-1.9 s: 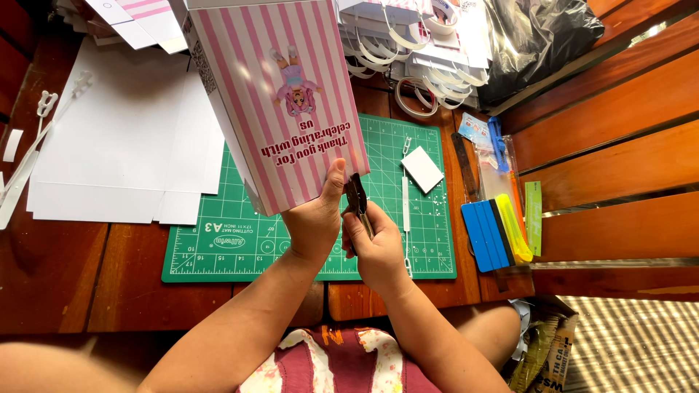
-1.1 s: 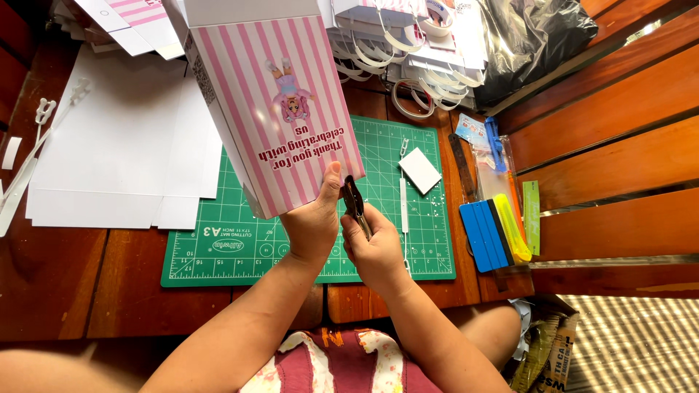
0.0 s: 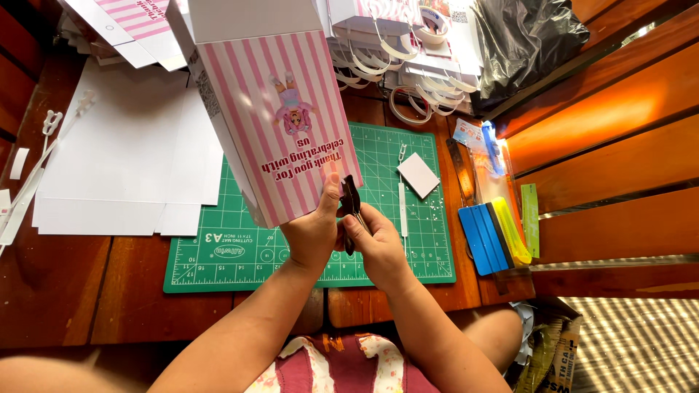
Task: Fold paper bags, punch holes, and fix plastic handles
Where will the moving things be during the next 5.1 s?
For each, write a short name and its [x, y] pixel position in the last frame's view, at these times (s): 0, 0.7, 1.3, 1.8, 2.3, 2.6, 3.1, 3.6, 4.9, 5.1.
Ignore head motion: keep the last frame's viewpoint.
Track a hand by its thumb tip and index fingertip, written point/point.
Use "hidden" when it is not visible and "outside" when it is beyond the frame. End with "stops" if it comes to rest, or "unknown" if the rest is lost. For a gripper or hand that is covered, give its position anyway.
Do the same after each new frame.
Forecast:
pink striped paper bag: [278, 118] [283, 119] [281, 122] [262, 104] [360, 108] [400, 91] [344, 108] [291, 107] [315, 105] [315, 103]
metal hole punch pliers: [352, 207] [355, 208] [353, 208] [354, 219] [405, 163] [430, 158] [410, 146] [385, 206] [335, 221] [336, 221]
left hand: [339, 179]/[298, 162] [339, 184]/[310, 169] [342, 182]/[306, 167] [322, 165]/[281, 150] [351, 186]/[333, 158] [312, 201]/[314, 201] [286, 157]/[283, 134] [285, 157]/[276, 145] [315, 164]/[287, 137] [316, 163]/[287, 135]
right hand: [346, 216]/[335, 215] [347, 218]/[340, 231] [344, 215]/[342, 231] [345, 235]/[342, 231] [369, 179]/[379, 149] [387, 168]/[411, 131] [384, 169]/[392, 144] [374, 214]/[369, 202] [328, 232]/[319, 238] [329, 231]/[320, 238]

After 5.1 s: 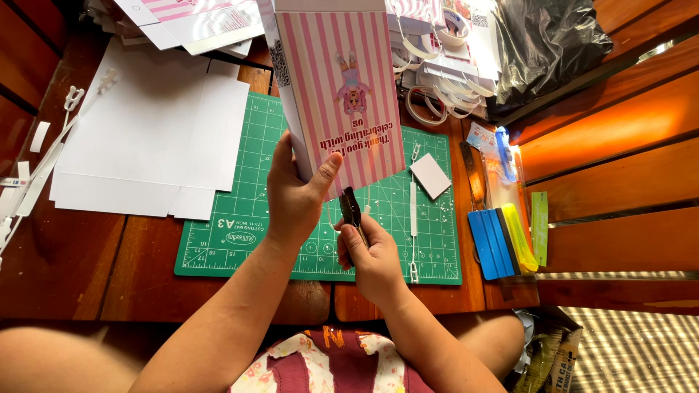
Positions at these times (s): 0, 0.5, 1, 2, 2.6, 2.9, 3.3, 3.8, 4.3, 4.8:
pink striped paper bag: [342, 96] [342, 95] [342, 94] [343, 95] [344, 95] [345, 95] [345, 93] [344, 95] [332, 101] [323, 101]
metal hole punch pliers: [352, 215] [352, 215] [352, 214] [353, 216] [353, 216] [354, 216] [355, 216] [356, 216] [348, 206] [344, 197]
left hand: [339, 155]/[311, 126] [339, 154]/[311, 125] [338, 152]/[311, 123] [340, 154]/[312, 125] [342, 155]/[314, 126] [343, 154]/[313, 123] [343, 153]/[314, 122] [342, 155]/[313, 124] [334, 148]/[308, 129] [329, 142]/[304, 128]
right hand: [345, 225]/[335, 231] [344, 225]/[335, 231] [344, 224]/[334, 229] [346, 227]/[336, 231] [347, 226]/[337, 231] [348, 226]/[338, 231] [348, 226]/[338, 231] [348, 226]/[340, 236] [342, 213]/[338, 232] [338, 202]/[337, 223]

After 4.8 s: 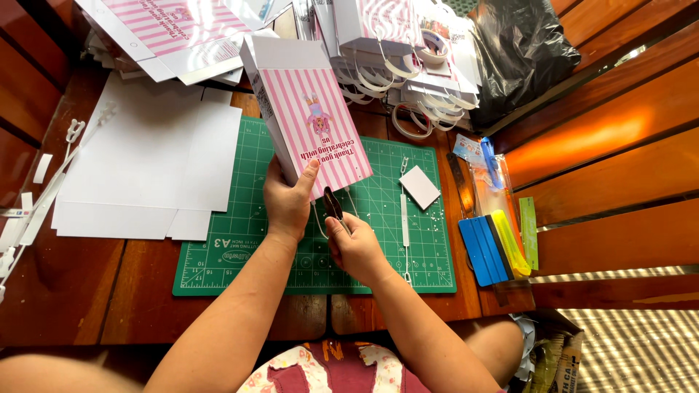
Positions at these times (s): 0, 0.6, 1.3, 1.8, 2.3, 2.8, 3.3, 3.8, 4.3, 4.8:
pink striped paper bag: [309, 122] [307, 118] [326, 114] [329, 115] [331, 115] [326, 117] [309, 121] [310, 161] stops
metal hole punch pliers: [334, 212] [344, 222] [346, 219] [345, 222] [346, 223] [347, 223] [350, 235] [448, 230] [451, 234] [455, 240]
white plastic handle strip: [404, 219] [404, 219] [404, 219] [404, 219] [404, 219] [404, 219] [404, 219] [404, 219] [404, 219] [391, 199]
left hand: [317, 160]/[293, 148] [311, 160]/[287, 145] [321, 167]/[298, 141] [327, 177]/[301, 144] [327, 181]/[300, 145] [324, 179]/[299, 147] [304, 159]/[285, 144] [289, 185]/[261, 174] [330, 227]/[344, 229] [335, 185]/[334, 196]
right hand: [329, 217]/[329, 236] [327, 231]/[324, 232] [334, 229]/[325, 225] [332, 231]/[323, 232] [332, 230]/[328, 240] [332, 228]/[334, 246] [341, 247]/[336, 234] [436, 243]/[449, 225] [418, 216]/[425, 209] [391, 204]/[397, 196]

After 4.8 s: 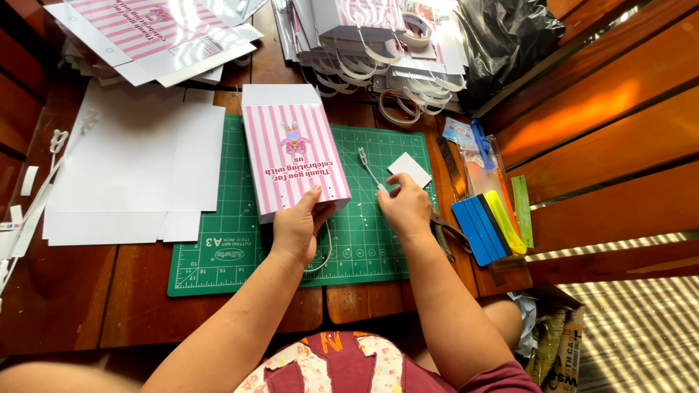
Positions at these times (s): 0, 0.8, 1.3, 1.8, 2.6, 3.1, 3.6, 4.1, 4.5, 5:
pink striped paper bag: [293, 153] [271, 111] [269, 103] [286, 108] [274, 111] [277, 110] [290, 116] [298, 116] stops
white plastic handle strip: [381, 189] [372, 198] [369, 256] [348, 253] [366, 256] [356, 261] [350, 259] [344, 262] [342, 264] [358, 263]
left hand: [320, 178]/[321, 190] [307, 162]/[294, 155] [320, 155]/[303, 149] [331, 161]/[312, 153] [331, 159]/[315, 150] [326, 163]/[311, 152] [341, 176]/[318, 160] [343, 180]/[317, 159] stops
right hand: [382, 194]/[387, 185] [359, 161]/[365, 157] [341, 195]/[344, 184] [337, 182]/[346, 169] [342, 180]/[347, 170] [335, 180]/[335, 173] [344, 175]/[355, 169] [352, 176]/[363, 187] [354, 180]/[367, 191] [353, 181]/[357, 172]

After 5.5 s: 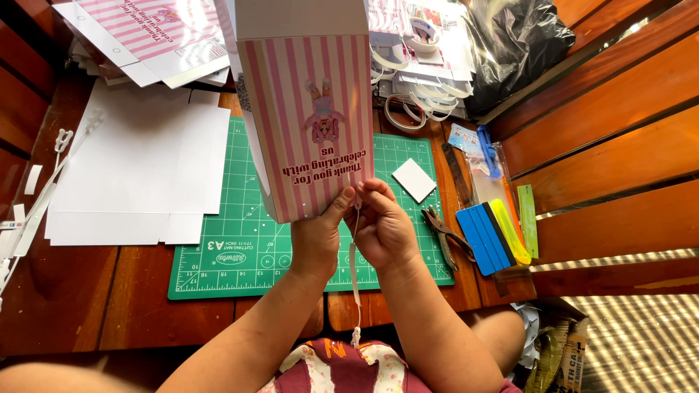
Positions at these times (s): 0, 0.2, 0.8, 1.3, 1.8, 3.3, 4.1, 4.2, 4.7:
pink striped paper bag: [310, 122] [311, 122] [308, 123] [303, 119] [302, 121] [236, 118] [275, 130] [271, 129] [283, 127]
white plastic handle strip: [354, 273] [349, 275] [353, 276] [353, 273] [354, 271] [350, 233] [356, 259] [364, 254] [393, 214]
left hand: [353, 188]/[327, 162] [354, 189]/[328, 162] [349, 186]/[324, 162] [346, 183]/[323, 164] [348, 185]/[333, 170] [236, 149]/[224, 145] [270, 163]/[252, 155] [268, 163]/[250, 155] [295, 165]/[261, 158]
right hand: [363, 188]/[367, 183] [362, 187]/[369, 187] [361, 190]/[366, 192] [352, 189]/[361, 196] [356, 188]/[367, 202] [383, 321]/[353, 316] [349, 368]/[326, 362] [350, 354]/[329, 351] [337, 227]/[334, 211]

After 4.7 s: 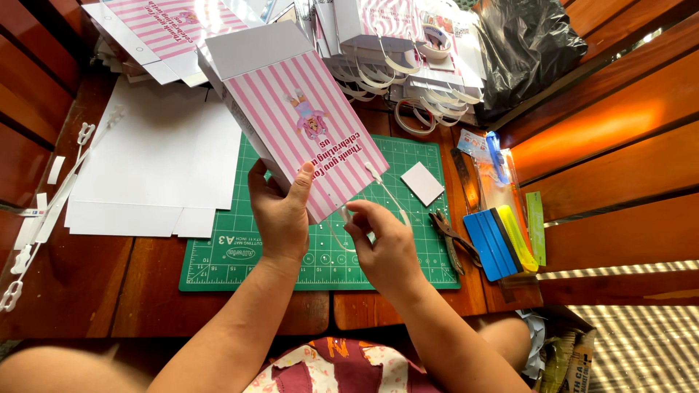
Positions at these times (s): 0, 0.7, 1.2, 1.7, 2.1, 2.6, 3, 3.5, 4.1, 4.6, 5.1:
pink striped paper bag: [299, 126] [298, 125] [297, 125] [303, 124] [312, 129] [323, 134] [327, 134] [337, 141] stops
white plastic handle strip: [403, 214] [383, 194] [373, 192] [371, 183] [360, 242] [359, 245] [361, 247] stops
left hand: [309, 163]/[276, 156] [315, 170]/[274, 155] [317, 174]/[274, 157] [326, 180]/[279, 159] [331, 188]/[283, 165] [332, 193]/[289, 171] [334, 191]/[291, 167] [344, 198]/[299, 168] [344, 199]/[298, 168] [339, 199]/[294, 168] [341, 202]/[292, 169]
right hand: [348, 225]/[345, 208] [343, 214]/[343, 206] [342, 217]/[345, 206] [349, 213]/[357, 207] [347, 219]/[347, 218] [346, 222]/[344, 217] [346, 218]/[342, 220] stops

